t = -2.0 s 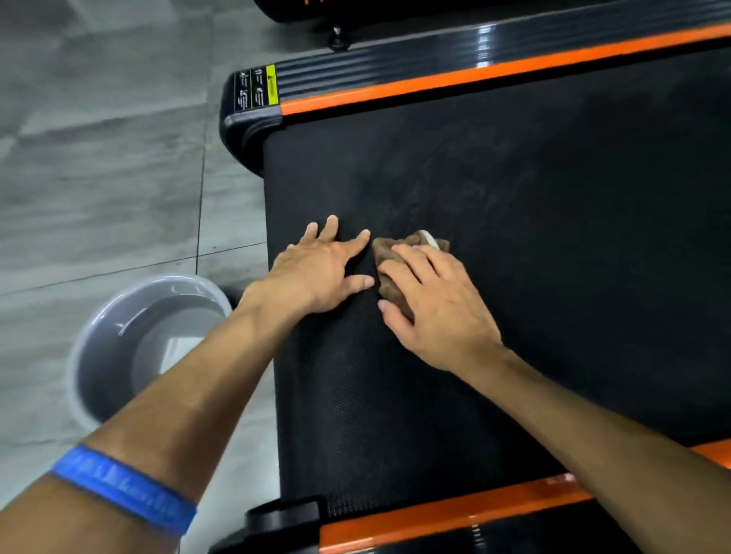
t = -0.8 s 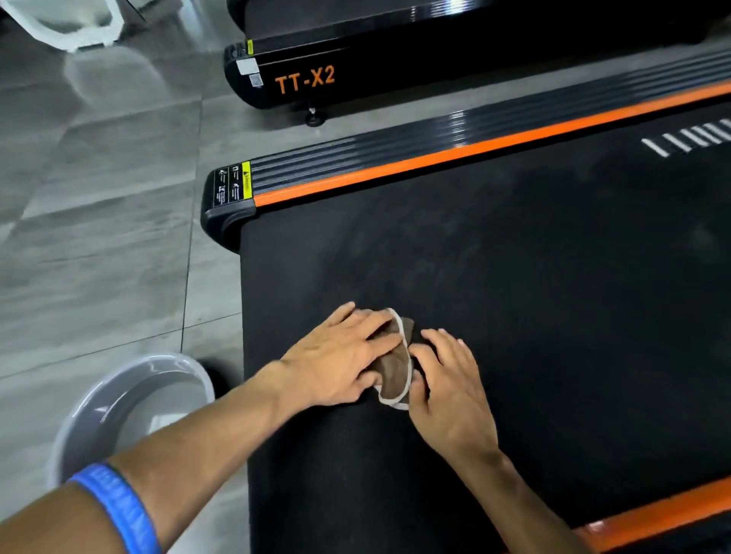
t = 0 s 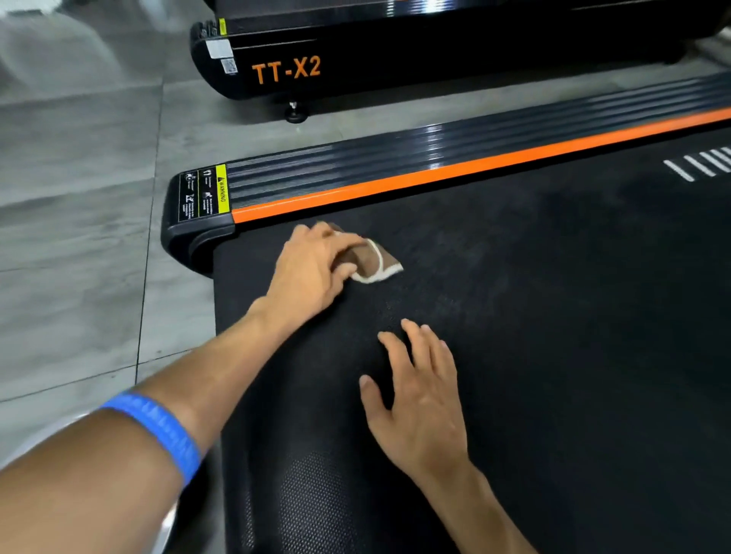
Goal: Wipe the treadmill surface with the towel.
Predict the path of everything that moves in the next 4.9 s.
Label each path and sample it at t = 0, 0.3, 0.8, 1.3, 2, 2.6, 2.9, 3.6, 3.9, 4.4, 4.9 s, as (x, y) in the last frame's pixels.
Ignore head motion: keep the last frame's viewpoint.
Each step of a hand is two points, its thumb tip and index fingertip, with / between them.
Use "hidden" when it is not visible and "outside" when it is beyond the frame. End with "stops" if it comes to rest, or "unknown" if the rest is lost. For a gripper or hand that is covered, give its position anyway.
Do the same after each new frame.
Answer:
brown towel with white trim: (356, 256) (358, 218) (335, 276) (338, 319) (305, 285) (346, 286) (361, 227) (294, 292) (327, 433) (275, 264) (298, 374)
left hand: (354, 265)/(362, 235) (349, 222)/(354, 206) (325, 282)/(333, 254) (319, 330)/(334, 301) (299, 296)/(311, 270) (340, 293)/(352, 263) (357, 243)/(360, 231) (290, 310)/(294, 278) (318, 475)/(331, 431) (264, 275)/(266, 251) (273, 375)/(295, 345)
right hand: (369, 377)/(385, 334) (368, 378)/(386, 339) (366, 378)/(383, 338) (367, 380)/(384, 340) (366, 382)/(383, 342) (366, 378)/(384, 340) (373, 374)/(388, 330) (367, 371)/(382, 331) (374, 369)/(380, 331) (346, 400)/(343, 362) (349, 394)/(345, 363)

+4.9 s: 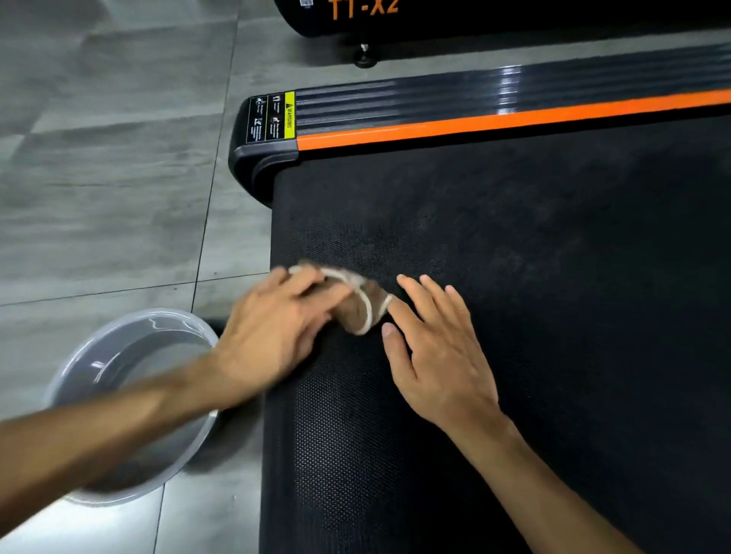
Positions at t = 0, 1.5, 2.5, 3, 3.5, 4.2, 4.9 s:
brown towel with white trim: (345, 298) (294, 290) (340, 446) (299, 419) (273, 231) (257, 212) (251, 364)
left hand: (321, 295)/(346, 270) (286, 305)/(303, 268) (324, 483)/(351, 412) (252, 442)/(253, 400) (265, 422)/(266, 385) (260, 427)/(274, 380) (229, 418)/(238, 390)
right hand: (393, 324)/(391, 297) (389, 327)/(395, 299) (365, 379)/(360, 309) (307, 452)/(273, 414) (274, 240)/(259, 226) (261, 231)/(243, 229) (232, 383)/(233, 377)

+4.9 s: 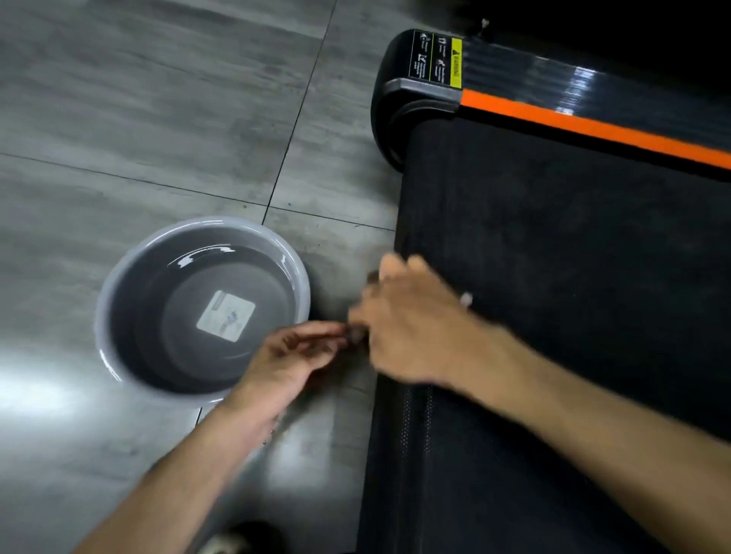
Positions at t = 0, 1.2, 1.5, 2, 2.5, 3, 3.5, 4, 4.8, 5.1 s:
brown towel with white trim: (383, 308) outside (464, 322) outside outside (455, 527) outside outside (395, 319) (398, 163)
left hand: (334, 356)/(348, 331) (348, 383)/(362, 369) (371, 377)/(387, 361) (444, 440)/(467, 409) (479, 485)/(471, 409) (416, 426)/(462, 377) (369, 381)/(397, 359) (427, 401)/(454, 382) (327, 344)/(355, 325) (309, 312)/(334, 293)
right hand: (363, 322)/(355, 316) outside (501, 344)/(457, 326) outside outside outside/(454, 543) outside outside (405, 350)/(369, 347) (407, 165)/(391, 163)

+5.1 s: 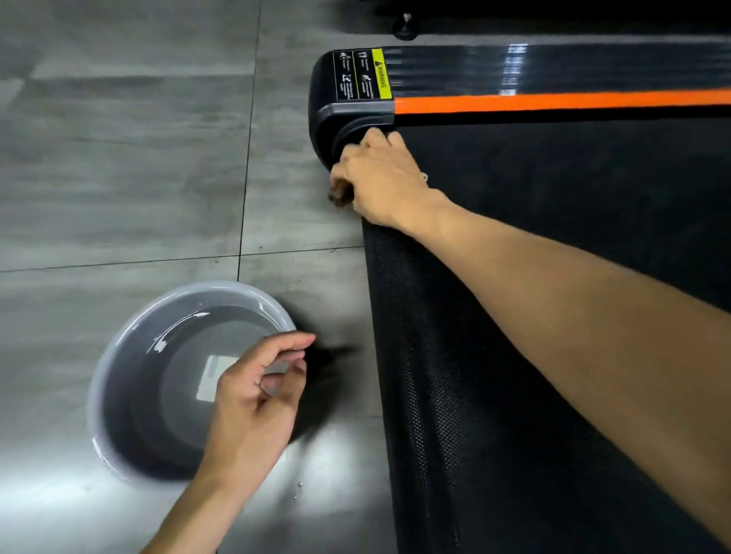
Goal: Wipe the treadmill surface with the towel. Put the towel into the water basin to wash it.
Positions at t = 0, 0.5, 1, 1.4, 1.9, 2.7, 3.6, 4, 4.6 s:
brown towel with white trim: (348, 187) (368, 450) (438, 131) (550, 124) (411, 133) (412, 495) (460, 494) (474, 486) (277, 475)
left hand: (295, 366)/(314, 342) (301, 348)/(313, 323) (457, 333)/(431, 271) (481, 320)/(462, 259) (482, 321)/(467, 253) (455, 321)/(464, 271) (500, 488)/(455, 402) (452, 515)/(428, 413) (152, 516)/(186, 475)
right hand: (358, 188)/(343, 188) (385, 536)/(393, 529) (441, 151)/(423, 133) (578, 144)/(544, 128) (412, 161)/(387, 145) (495, 538)/(436, 547) outside (521, 546)/outside (251, 495)/(218, 498)

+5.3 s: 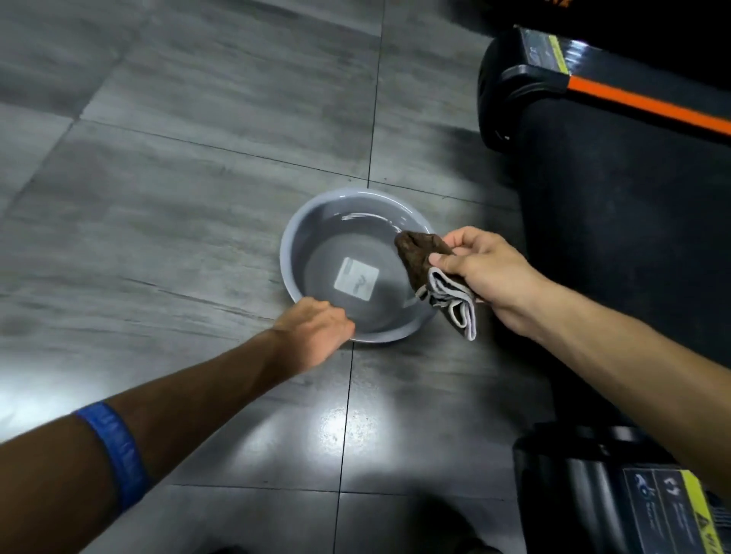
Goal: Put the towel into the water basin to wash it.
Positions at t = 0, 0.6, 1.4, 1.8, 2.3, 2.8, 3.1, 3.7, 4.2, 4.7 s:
brown towel with white trim: (435, 278) (368, 320) (352, 326) (365, 303) (321, 130) hidden hidden hidden outside outside
grey plastic water basin: (361, 266) (341, 319) (344, 325) (351, 296) (277, 134) hidden hidden hidden outside outside
left hand: (321, 338)/(321, 346) (281, 430)/(293, 426) (258, 350)/(265, 325) (200, 303)/(223, 272) unknown
right hand: (429, 260)/(437, 255) (370, 289)/(365, 294) (412, 283)/(418, 288) (460, 252)/(467, 262) (576, 1)/outside unknown

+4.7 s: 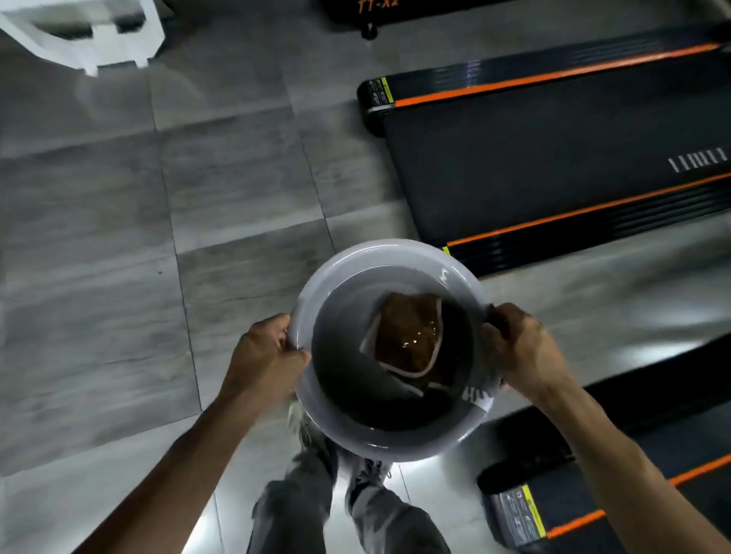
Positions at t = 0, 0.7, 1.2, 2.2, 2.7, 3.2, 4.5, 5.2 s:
brown towel with white trim: (409, 337) (345, 194) (345, 234) (341, 240) (341, 223) (339, 230) (331, 236) (336, 247)
grey plastic water basin: (394, 350) (335, 193) (336, 232) (336, 240) stops
left hand: (301, 345)/(302, 337) (283, 194)/(282, 190) (304, 233)/(305, 229) (332, 249)/(336, 238) (344, 235)/(337, 224) (333, 237)/(332, 227) (324, 228)/(331, 229) (328, 246)/(330, 236)
right hand: (480, 320)/(485, 323) (385, 177)/(386, 184) (372, 223)/(374, 227) (346, 250)/(341, 241) (344, 208)/(339, 211) (344, 224)/(343, 224) (325, 229)/(330, 224) (342, 245)/(338, 237)

